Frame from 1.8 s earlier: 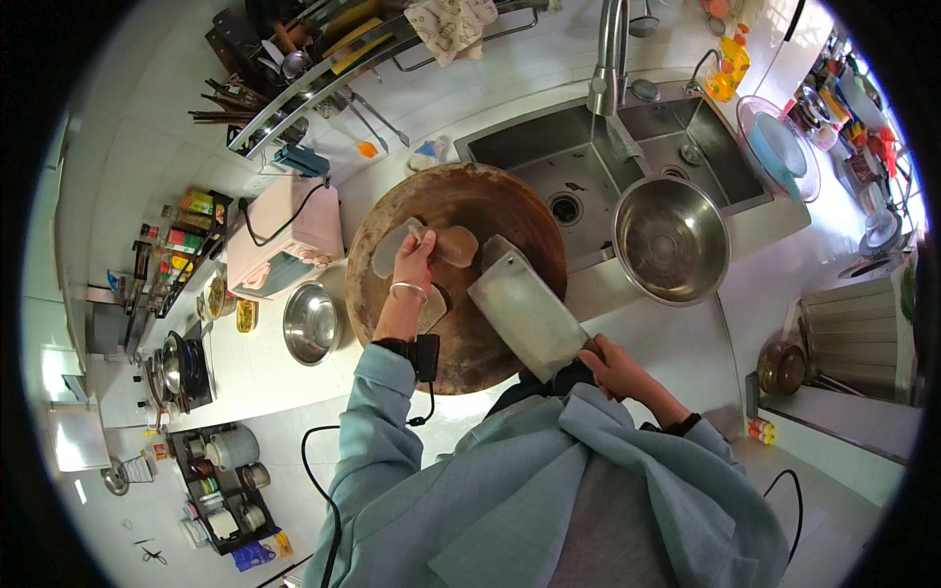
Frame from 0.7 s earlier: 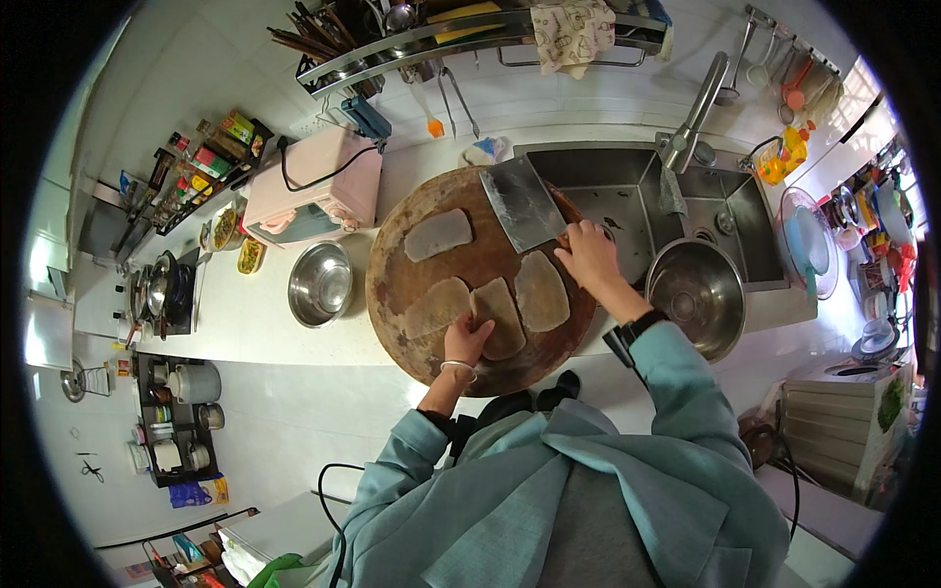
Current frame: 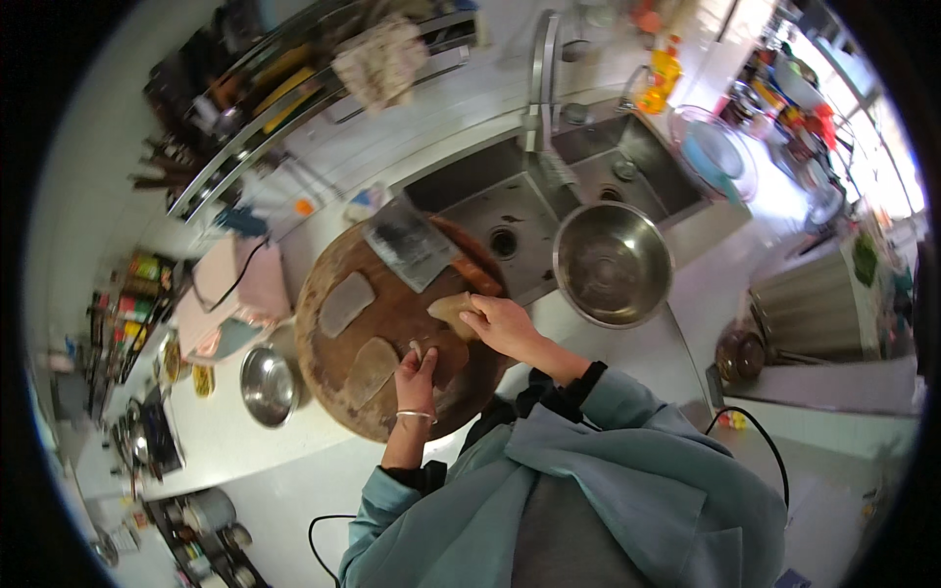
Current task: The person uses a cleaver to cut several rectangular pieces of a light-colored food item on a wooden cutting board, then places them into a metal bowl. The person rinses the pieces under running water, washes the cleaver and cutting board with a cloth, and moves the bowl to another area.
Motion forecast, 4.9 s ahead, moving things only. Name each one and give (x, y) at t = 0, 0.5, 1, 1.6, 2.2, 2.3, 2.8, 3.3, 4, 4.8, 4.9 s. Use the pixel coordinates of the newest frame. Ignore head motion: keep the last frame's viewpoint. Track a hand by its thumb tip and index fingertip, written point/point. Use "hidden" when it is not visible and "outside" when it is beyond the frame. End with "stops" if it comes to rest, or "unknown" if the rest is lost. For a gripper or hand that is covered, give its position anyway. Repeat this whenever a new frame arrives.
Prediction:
cleaver with wooden handle: (416, 247) (416, 247) (416, 247) (416, 247) (416, 247) (416, 247) (412, 246) (464, 268) (502, 268) (504, 302) (503, 303)
translucent gray food piece: (346, 303) (346, 303) (346, 303) (346, 303) (346, 303) (346, 303) (347, 296) (430, 353) (454, 335) (447, 319) (446, 321)
thin translucent food slice: (370, 370) (370, 370) (370, 364) (383, 369) (604, 264) (608, 257) (607, 260) stops
thin translucent food slice: (443, 357) (581, 274) hidden hidden hidden hidden hidden hidden hidden hidden hidden
thin translucent food slice: (454, 312) (620, 259) hidden hidden hidden hidden hidden hidden hidden hidden hidden
left hand: (432, 350)/(437, 343) (562, 282)/(561, 276) (393, 375)/(383, 372) (403, 379)/(398, 367) (507, 303)/(509, 295) (433, 304)/(428, 296) (331, 328)/(342, 300) (415, 341)/(401, 317) (448, 337)/(451, 324) (462, 337)/(446, 306) (456, 329)/(435, 303)
right hand: (464, 316)/(475, 311) (639, 260)/(644, 256) (533, 340)/(532, 336) (445, 376)/(448, 372) (630, 258)/(632, 250) (634, 261)/(639, 248) (461, 286)/(464, 258) (507, 313)/(512, 307) (550, 338)/(550, 331) (542, 355)/(542, 357) (541, 355)/(540, 356)

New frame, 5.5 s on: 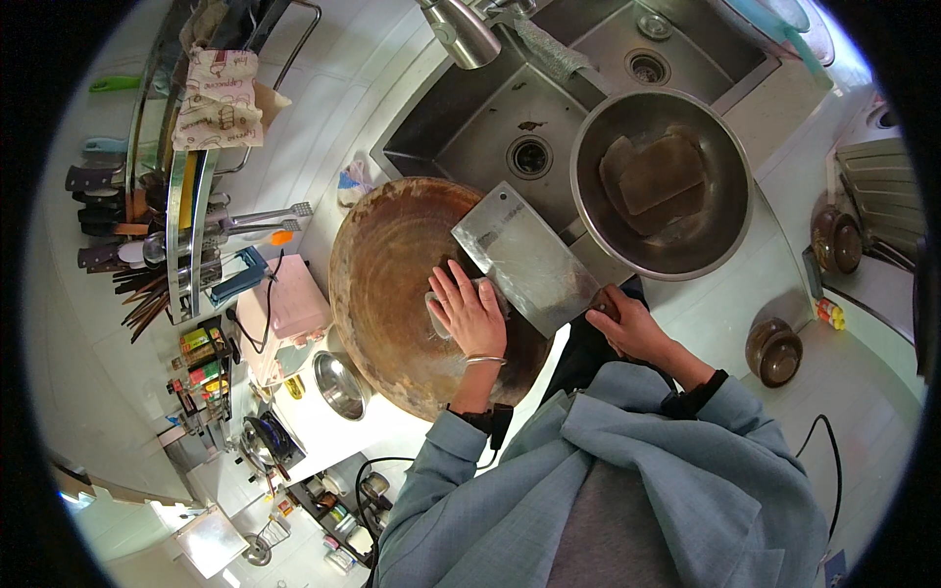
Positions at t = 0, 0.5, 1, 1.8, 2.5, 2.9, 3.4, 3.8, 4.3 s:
cleaver with wooden handle: (528, 260) (508, 246) (508, 247) (507, 258) (500, 257) (499, 257) (512, 275) (500, 273) (492, 275)
left hand: (485, 282)/(449, 263) (486, 283)/(453, 260) (493, 325)/(496, 291) (497, 323)/(501, 285) (498, 321)/(502, 285) (483, 339)/(495, 307) (487, 336)/(500, 306) stops
right hand: (590, 316)/(599, 302) (572, 301)/(581, 293) (572, 297)/(583, 291) (572, 312)/(586, 302) (560, 310)/(573, 302) (563, 310)/(577, 302) (581, 328)/(595, 314) (566, 323)/(580, 309) (558, 324)/(573, 313)

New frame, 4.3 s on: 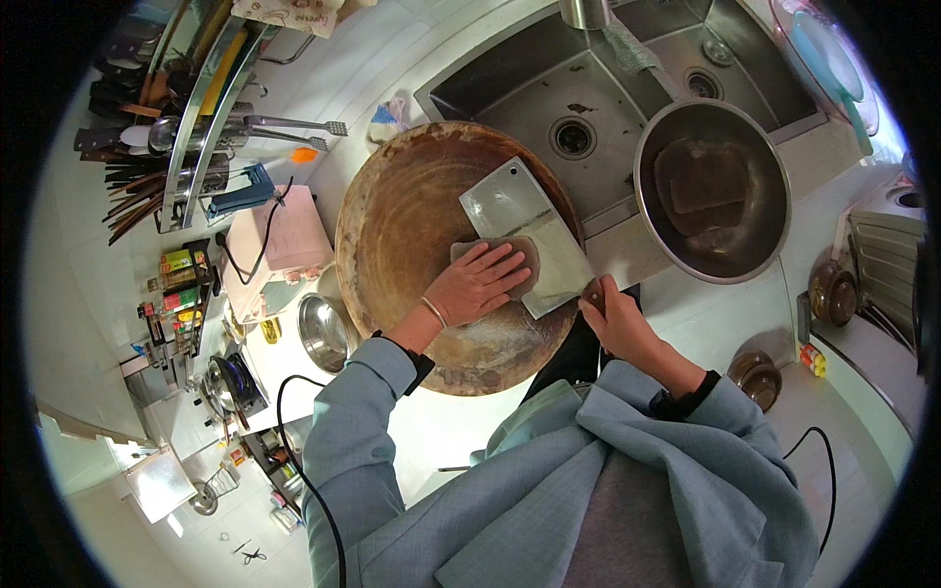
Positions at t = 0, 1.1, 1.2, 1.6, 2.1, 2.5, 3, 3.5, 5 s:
cleaver with wooden handle: (528, 240) (531, 261) (521, 253) (520, 249) (522, 249) (525, 254) (521, 257) (521, 260) (526, 336)
translucent gray food piece: (497, 268) (496, 266) (497, 265) (496, 265) (508, 264) (509, 267) (509, 270) (506, 270) (498, 247)
left hand: (505, 298)/(527, 270) (508, 298)/(527, 266) (507, 297)/(527, 264) (531, 337)/(532, 302) (494, 259)/(452, 239) (499, 256)/(455, 237) (498, 259)/(454, 238) (501, 261)/(458, 236) (470, 236)/(458, 205)
right hand: (583, 304)/(597, 296) (592, 315)/(606, 304) (581, 305)/(596, 294) (590, 294)/(584, 291) (592, 293)/(597, 294) (595, 299)/(605, 296) (592, 297)/(598, 295) (591, 297)/(603, 297) (611, 353)/(626, 344)

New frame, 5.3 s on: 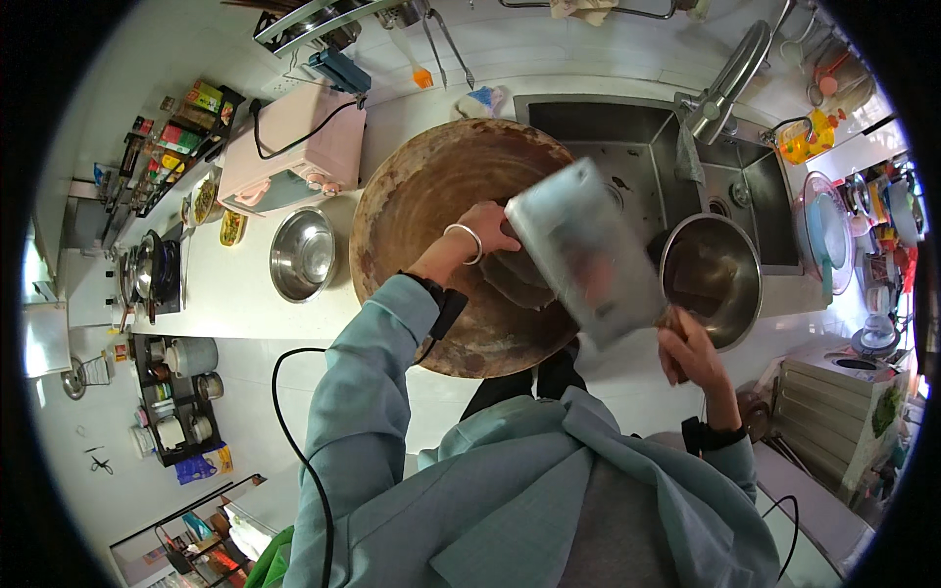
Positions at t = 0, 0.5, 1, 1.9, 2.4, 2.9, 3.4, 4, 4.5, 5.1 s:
cleaver with wooden handle: (588, 256) (517, 169) (506, 178) stops
large steel bowl: (710, 282) (710, 282) (710, 282) (710, 282) (697, 286) (663, 227) (651, 198) (685, 235) (705, 257) (698, 251)
translucent gray food piece: (507, 253) (425, 212) (446, 254) (447, 283) (667, 198) (667, 198) (667, 198) (667, 198) (681, 225) (693, 251)
thin translucent food slice: (522, 284) (522, 284) (522, 284) (725, 289) (710, 179) (710, 179) (710, 179) hidden hidden hidden
curved steel faucet: (734, 76) (734, 76) (734, 76) (734, 76) (734, 76) (734, 76) (734, 76) (795, 103) (792, 111) (792, 111)
left hand: (518, 246)/(508, 222) (441, 239)/(434, 233) (456, 302)/(462, 290) (445, 279)/(449, 266) (648, 263)/(638, 250) (629, 288)/(633, 288) (626, 258)/(629, 258) (650, 283)/(649, 283) (677, 290)/(671, 291) (633, 276)/(621, 266)
right hand: (658, 332)/(659, 331) (580, 229)/(571, 198) (552, 251)/(556, 230) (695, 311)/(702, 307) (733, 292)/(731, 285) (711, 187)/(706, 190) (655, 114)/(663, 125) (776, 115)/(738, 124) (778, 187)/(755, 179) (709, 272)/(713, 251)

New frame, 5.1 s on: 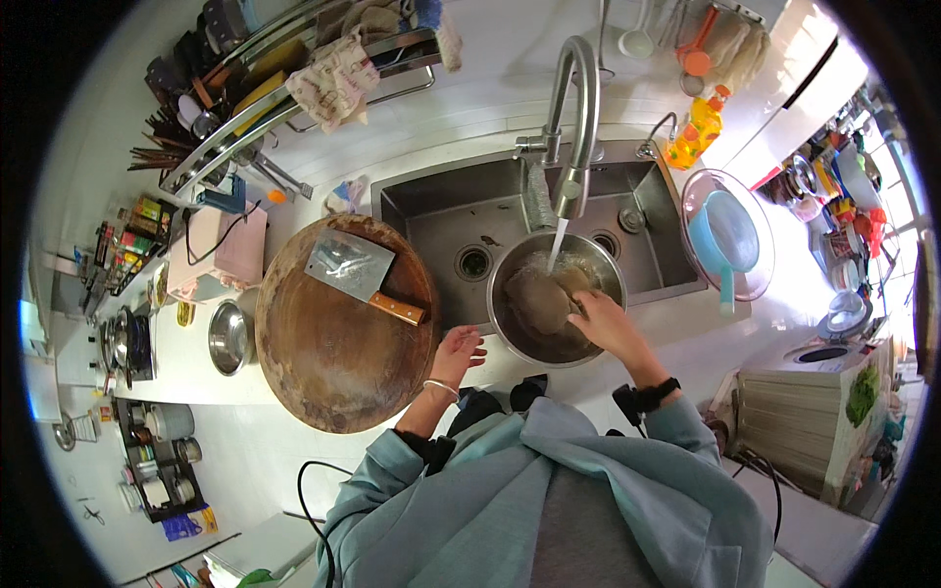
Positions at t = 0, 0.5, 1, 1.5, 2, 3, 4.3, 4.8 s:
left hand: (480, 334)/(476, 325) (499, 333)/(488, 319) (512, 331)/(501, 320) (506, 325)/(500, 301) (547, 339)/(552, 297) (545, 339)/(538, 296) (530, 319)/(536, 300) (533, 335)/(535, 315)
right hand: (568, 316)/(573, 293) (539, 311)/(534, 284) (534, 316)/(535, 301) (551, 302)/(554, 277) (573, 302)/(554, 278) (565, 327)/(546, 303) (563, 322)/(551, 293) (572, 327)/(552, 305)

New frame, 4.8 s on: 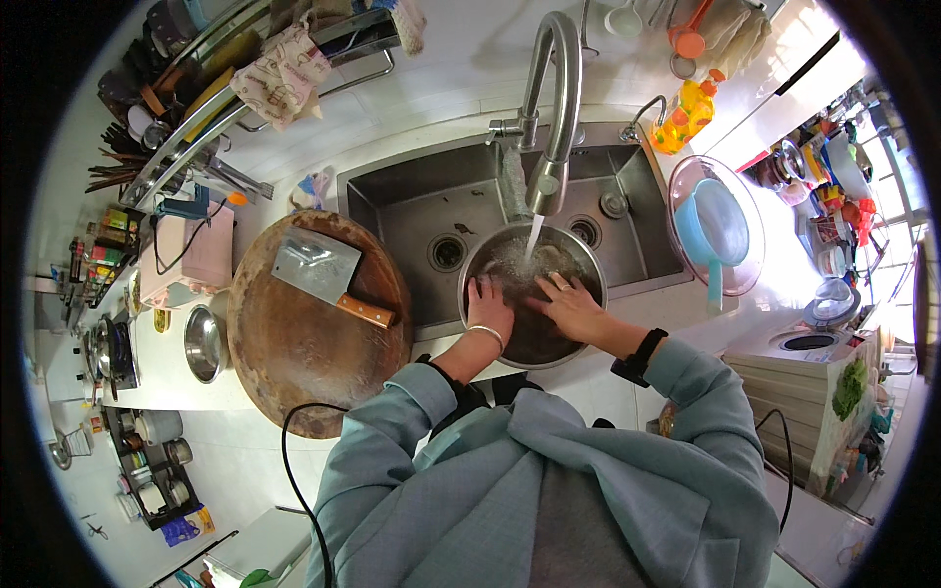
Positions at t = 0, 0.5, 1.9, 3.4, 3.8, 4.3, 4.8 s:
cleaver with wooden handle: (322, 269) (322, 269) (322, 269) (321, 267) (342, 257) (412, 217) (432, 206)
curved steel faucet: (565, 103) (565, 103) (565, 103) (565, 103) (562, 103) (492, 93) (492, 93)
left hand: (511, 328)/(512, 307) (531, 358)/(537, 342) (546, 351)/(559, 326) (369, 290)/(359, 304) (370, 296)/(350, 299) (418, 264)/(414, 263) (435, 262)/(429, 262)
right hand: (551, 319)/(530, 297) (551, 291)/(542, 272) (567, 226)/(567, 227) (555, 233)/(562, 218) (570, 132)/(578, 118) (495, 135)/(492, 125) (483, 150)/(486, 150)

